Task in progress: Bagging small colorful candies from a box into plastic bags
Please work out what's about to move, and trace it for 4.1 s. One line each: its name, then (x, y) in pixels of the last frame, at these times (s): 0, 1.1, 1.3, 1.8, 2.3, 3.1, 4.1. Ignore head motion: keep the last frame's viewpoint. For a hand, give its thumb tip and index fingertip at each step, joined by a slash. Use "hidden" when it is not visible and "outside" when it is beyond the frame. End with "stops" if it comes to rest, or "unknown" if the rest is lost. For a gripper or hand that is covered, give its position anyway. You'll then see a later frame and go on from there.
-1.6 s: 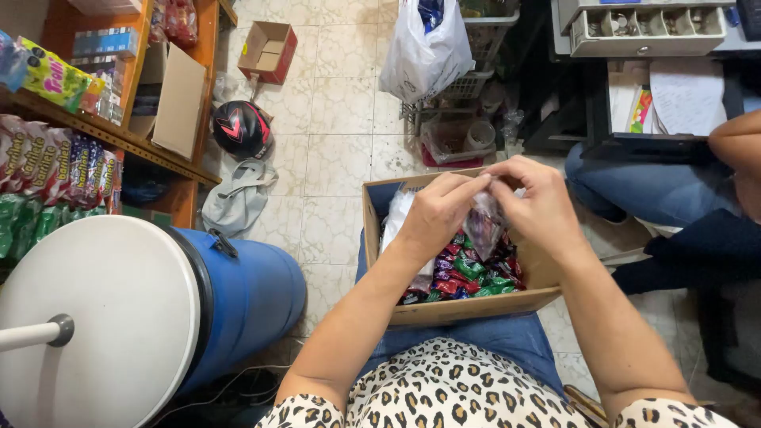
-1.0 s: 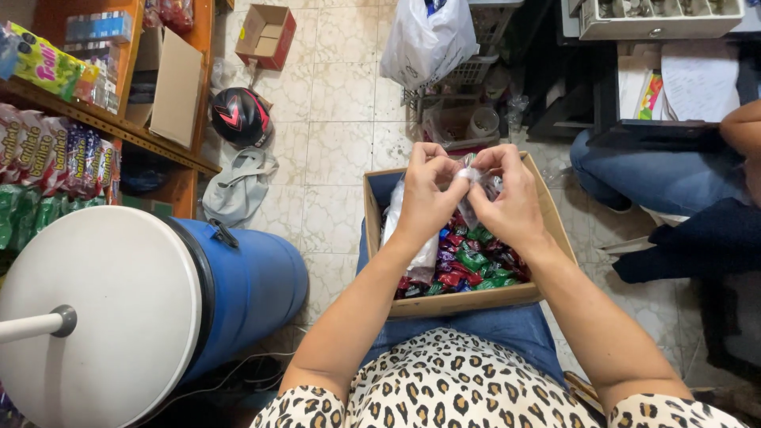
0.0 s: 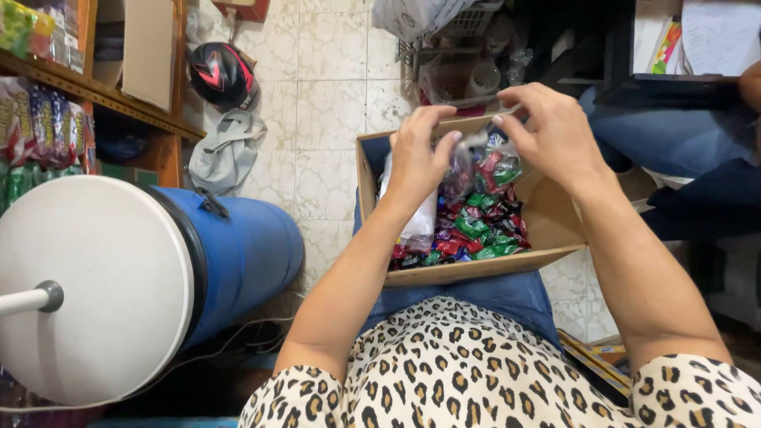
clear plastic bag: hidden hidden hidden hidden (426, 172) (434, 156) (486, 102)
left hand: (456, 134)/(456, 114) (422, 187)/(423, 190) (417, 191)/(419, 192) (420, 194)/(422, 198) (431, 165)/(425, 125) (425, 165)/(422, 163) (403, 140)/(404, 133)
right hand: (499, 120)/(500, 99) (429, 164)/(421, 155) (449, 141)/(437, 134) (438, 159)/(433, 149) (434, 155)/(434, 154) (445, 138)/(444, 135) (546, 45)/(561, 41)

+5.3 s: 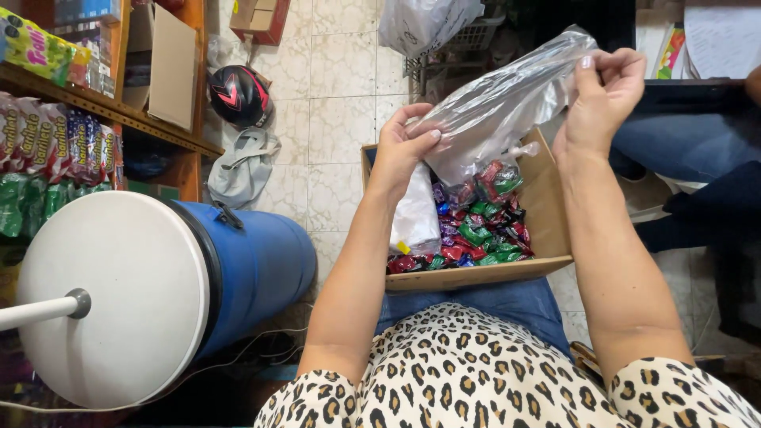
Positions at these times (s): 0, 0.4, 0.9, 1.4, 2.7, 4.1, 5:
clear plastic bag: (499, 109) (475, 136) (460, 152) (459, 133) (440, 102) (484, 170) (474, 163)
left hand: (438, 134)/(430, 110) (435, 121)/(414, 105) (462, 138)/(455, 88) (447, 134)/(427, 101) (356, 106)/(342, 105) (474, 161)/(471, 164) (472, 169)/(489, 142)
right hand: (585, 61)/(610, 64) (538, 69)/(561, 58) (446, 170)/(447, 110) (463, 131)/(471, 117) (510, 91)/(538, 63) (505, 253)/(487, 238) (503, 162)/(476, 149)

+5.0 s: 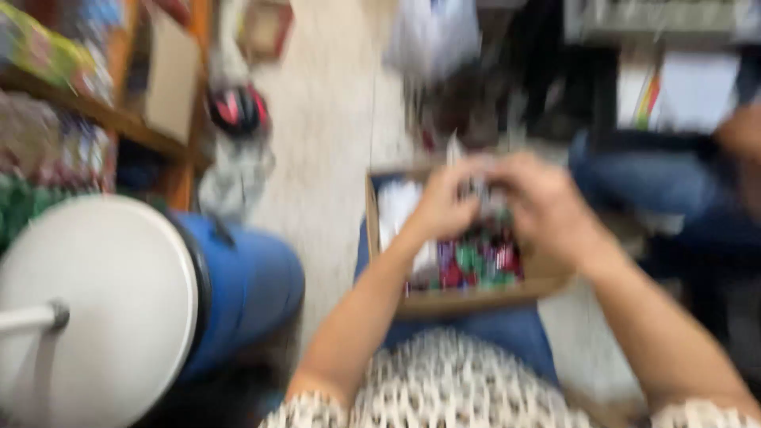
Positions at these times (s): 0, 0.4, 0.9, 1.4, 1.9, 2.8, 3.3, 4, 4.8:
clear plastic bag: (479, 190) (478, 191) (484, 201) (501, 204) (490, 197) (485, 203) (483, 188) (477, 185) (483, 191)
left hand: (476, 196)/(494, 172) (486, 211)/(508, 181) (480, 217)/(512, 188) (477, 202)/(503, 190) (468, 194)/(489, 184) (484, 211)/(498, 178) (466, 191)/(491, 155) (455, 186)/(478, 160) (462, 193)/(488, 167)
right hand: (507, 191)/(482, 178) (493, 209)/(492, 204) (505, 224)/(494, 228) (502, 270)/(495, 259) (517, 233)/(509, 240) (505, 182)/(476, 179) (483, 258)/(482, 261) (500, 273)/(487, 268) (518, 178)/(513, 162)

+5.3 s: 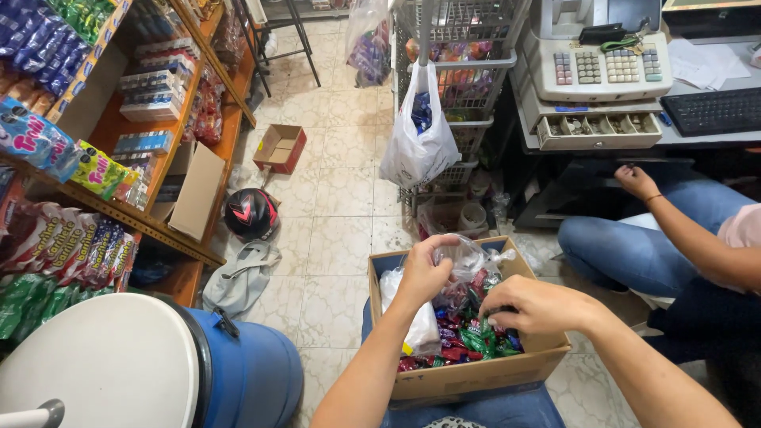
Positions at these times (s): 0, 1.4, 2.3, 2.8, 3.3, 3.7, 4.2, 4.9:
clear plastic bag: (464, 262) (472, 279) (468, 278) (467, 273) (465, 271) (460, 257) (455, 255) (456, 262)
green wrapped candies: hidden hidden hidden hidden hidden hidden (470, 321) (477, 252)
left hand: (447, 264)/(462, 241) (473, 270)/(476, 267) (480, 284)/(482, 250) (470, 274)/(475, 241) (461, 275)/(473, 244) (453, 263)/(459, 234) (448, 261)/(452, 233) (450, 267)/(462, 236)
right hand: (488, 318)/(490, 322) (471, 262)/(463, 259) (485, 266)/(467, 251) (472, 250)/(472, 249) (460, 262)/(456, 255) (481, 361)/(463, 324) (480, 327)/(467, 327) (475, 259)/(456, 247)

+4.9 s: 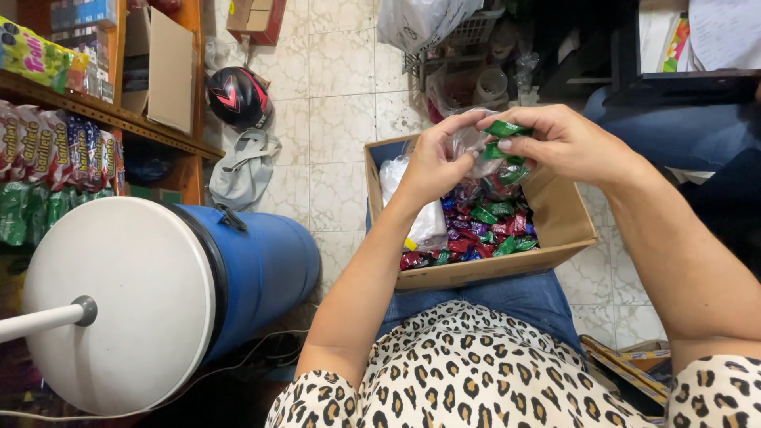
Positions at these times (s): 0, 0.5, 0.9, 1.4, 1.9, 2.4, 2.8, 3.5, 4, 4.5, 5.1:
clear plastic bag: (474, 149) (481, 146) (479, 147) (476, 135) (464, 121) (472, 130) (473, 140) (471, 138) (480, 127) (470, 124) (482, 141)
red wrapped candies: hidden hidden hidden hidden hidden (527, 142) (507, 111) hidden hidden hidden hidden
left hand: (466, 155)/(485, 114) (473, 155)/(486, 114) (475, 154)/(485, 113) (471, 151)/(480, 107) (461, 131)/(454, 87) (458, 140)/(470, 100) (469, 142)/(476, 101) (467, 143)/(469, 102) (476, 144)/(468, 94) (464, 134)/(460, 94) (482, 142)/(489, 109)
right hand: (500, 145)/(476, 130) (499, 132)/(499, 130) (501, 138)/(489, 122) (499, 226)/(499, 220) (517, 261)/(491, 235) (520, 156)/(507, 138) (489, 139)/(483, 98) (474, 108)/(453, 91) (491, 251)/(471, 218) (509, 252)/(501, 254) (520, 139)/(524, 126)

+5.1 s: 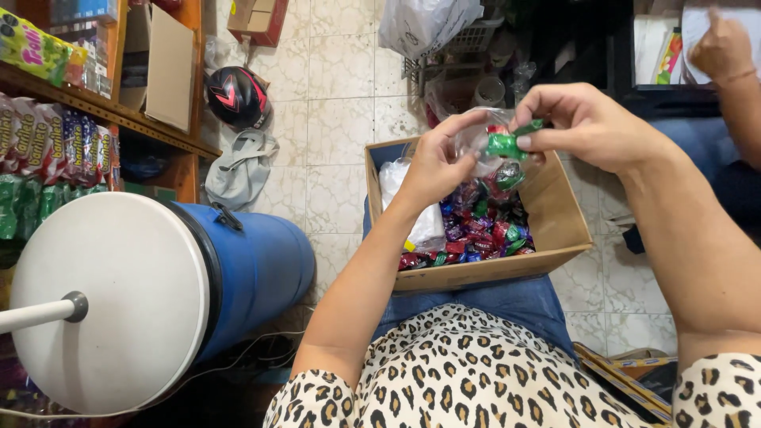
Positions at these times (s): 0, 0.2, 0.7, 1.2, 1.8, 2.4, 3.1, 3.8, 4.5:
clear plastic bag: (479, 145) (480, 149) (484, 147) (473, 146) (471, 132) (470, 132) (483, 153) (476, 141) (477, 132)
green wrapped candies: (509, 143) (499, 135) (512, 121) hidden hidden hidden hidden hidden hidden
purple wrapped candies: hidden hidden hidden hidden hidden (500, 189) (491, 112) hidden hidden
left hand: (480, 147)/(487, 114) (471, 156)/(490, 112) (471, 155)/(487, 112) (470, 151)/(480, 110) (465, 147)/(468, 102) (460, 143)/(466, 104) (475, 159)/(488, 122) (460, 147)/(473, 108) (442, 117)/(476, 166)
right hand: (517, 144)/(521, 132) (506, 138)/(508, 127) (502, 133)/(497, 120) (494, 147)/(460, 115) (482, 263)/(458, 236) (491, 201)/(485, 196) (479, 127)/(481, 106) (476, 167)/(470, 132) (492, 116)/(497, 123)

